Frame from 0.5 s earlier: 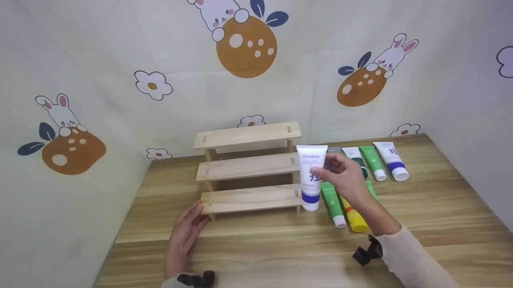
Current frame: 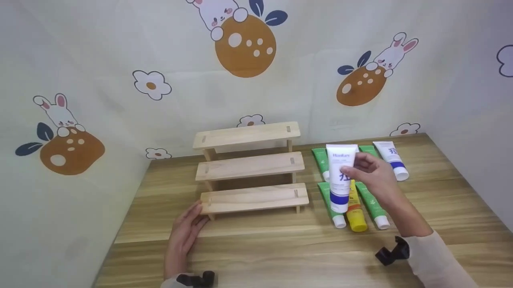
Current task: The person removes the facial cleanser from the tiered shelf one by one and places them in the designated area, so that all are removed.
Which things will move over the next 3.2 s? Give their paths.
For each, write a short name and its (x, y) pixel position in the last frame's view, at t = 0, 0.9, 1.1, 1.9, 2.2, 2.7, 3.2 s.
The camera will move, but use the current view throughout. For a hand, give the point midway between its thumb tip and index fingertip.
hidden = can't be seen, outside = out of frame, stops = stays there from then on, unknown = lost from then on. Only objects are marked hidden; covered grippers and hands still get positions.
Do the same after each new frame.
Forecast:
white facial cleanser tube with blue band: (341, 177) (377, 183) (382, 185) (390, 202) stops
right hand: (342, 164) (376, 169) (381, 172) (385, 186) (386, 190) stops

